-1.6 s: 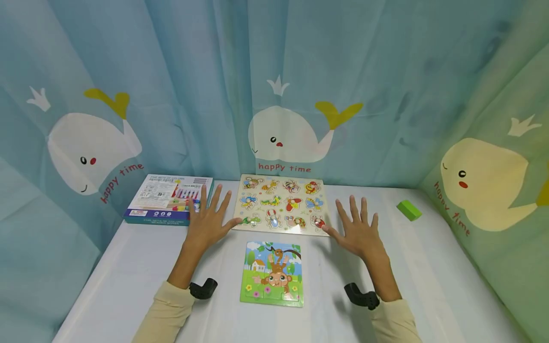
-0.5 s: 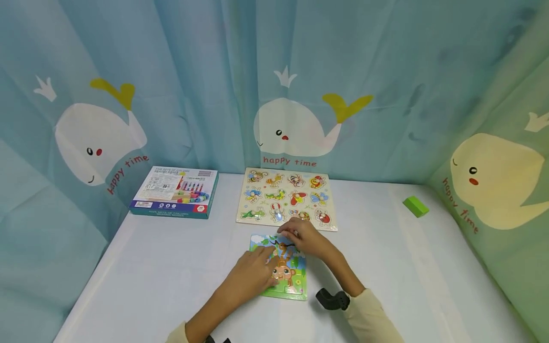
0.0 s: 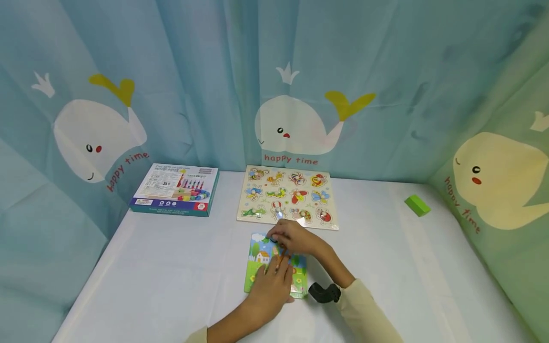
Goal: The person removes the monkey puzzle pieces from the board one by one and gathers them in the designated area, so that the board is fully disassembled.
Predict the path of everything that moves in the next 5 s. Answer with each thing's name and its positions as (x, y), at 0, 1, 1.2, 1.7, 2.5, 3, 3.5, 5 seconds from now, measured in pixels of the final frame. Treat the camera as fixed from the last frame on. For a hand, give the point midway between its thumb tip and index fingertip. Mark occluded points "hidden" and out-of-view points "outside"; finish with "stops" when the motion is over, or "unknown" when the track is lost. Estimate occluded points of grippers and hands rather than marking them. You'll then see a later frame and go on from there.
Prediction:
jigsaw corner piece with sky and leaves: (262, 245) (262, 245) (262, 245) (262, 245) (260, 243) (260, 241) (261, 242) (317, 234)
right hand: (281, 238) (270, 238) (269, 238) (268, 237) (267, 236) (267, 237) (268, 236) (329, 225)

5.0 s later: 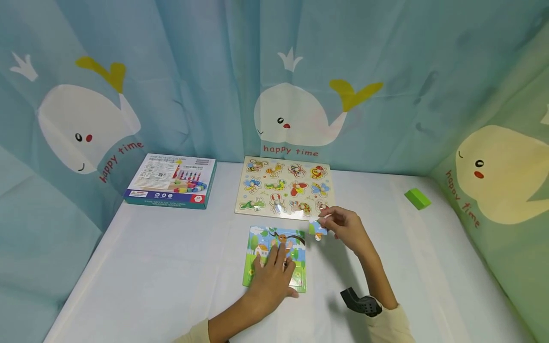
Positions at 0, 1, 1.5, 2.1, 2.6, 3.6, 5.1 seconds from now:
jigsaw corner piece with sky and leaves: (317, 229) (323, 243) stops
right hand: (330, 220) (337, 237) (338, 238) (339, 239) (324, 228) (279, 235) (286, 235)

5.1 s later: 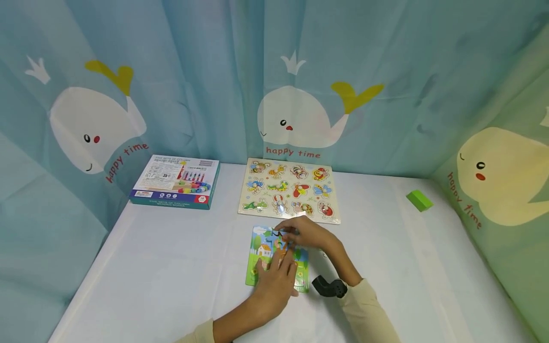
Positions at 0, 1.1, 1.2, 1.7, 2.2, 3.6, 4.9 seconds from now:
jigsaw piece with monkey tail: (277, 237) (310, 227) (322, 228) (355, 245) stops
right hand: (289, 235) (326, 222) (336, 223) (370, 240) (368, 242) (366, 243) (302, 242)

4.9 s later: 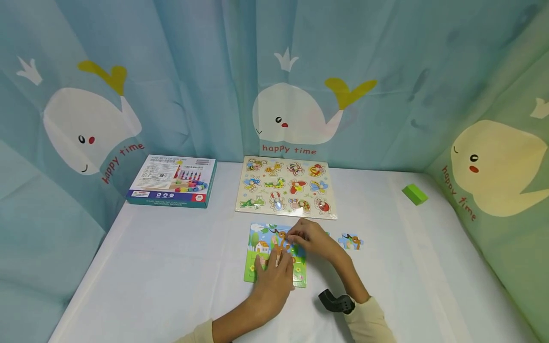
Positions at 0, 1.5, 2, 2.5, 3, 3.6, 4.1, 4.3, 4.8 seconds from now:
jigsaw corner piece with branch: (294, 239) (293, 237) (293, 236) (294, 236) (291, 235) (337, 223) (379, 236) (379, 242) (378, 243)
right hand: (299, 238) (297, 241) (300, 233) (299, 232) (305, 230) (350, 214) (395, 227) (396, 234) (393, 238)

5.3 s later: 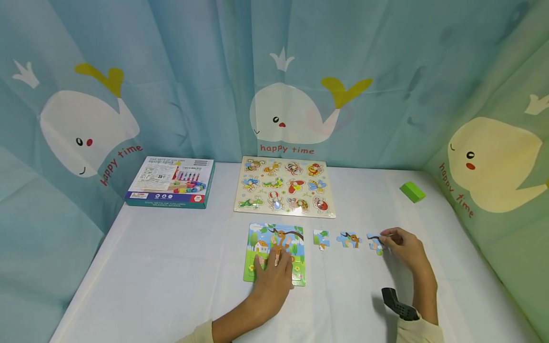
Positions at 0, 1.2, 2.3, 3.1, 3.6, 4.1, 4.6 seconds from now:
right hand: (393, 237) (377, 222) (272, 241) stops

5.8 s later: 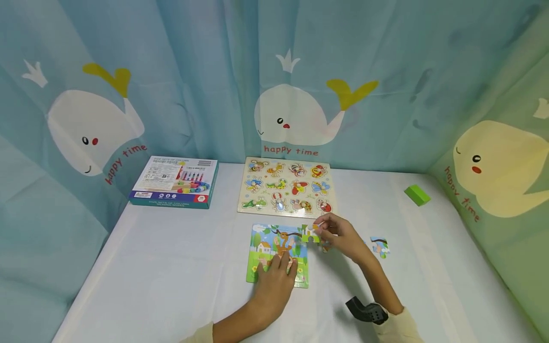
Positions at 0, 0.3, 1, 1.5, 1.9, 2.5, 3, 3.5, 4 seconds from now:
jigsaw edge piece with house: (311, 233) (327, 249) (327, 261) (326, 261) (328, 262) (328, 267) stops
left hand: (302, 274) (301, 276) (301, 275) (301, 275) (302, 276) (302, 275) (302, 278) (307, 285) (308, 289)
right hand: (325, 229) (342, 245) (344, 257) (346, 260) (350, 262) (347, 265) (348, 265) (320, 242) (291, 240)

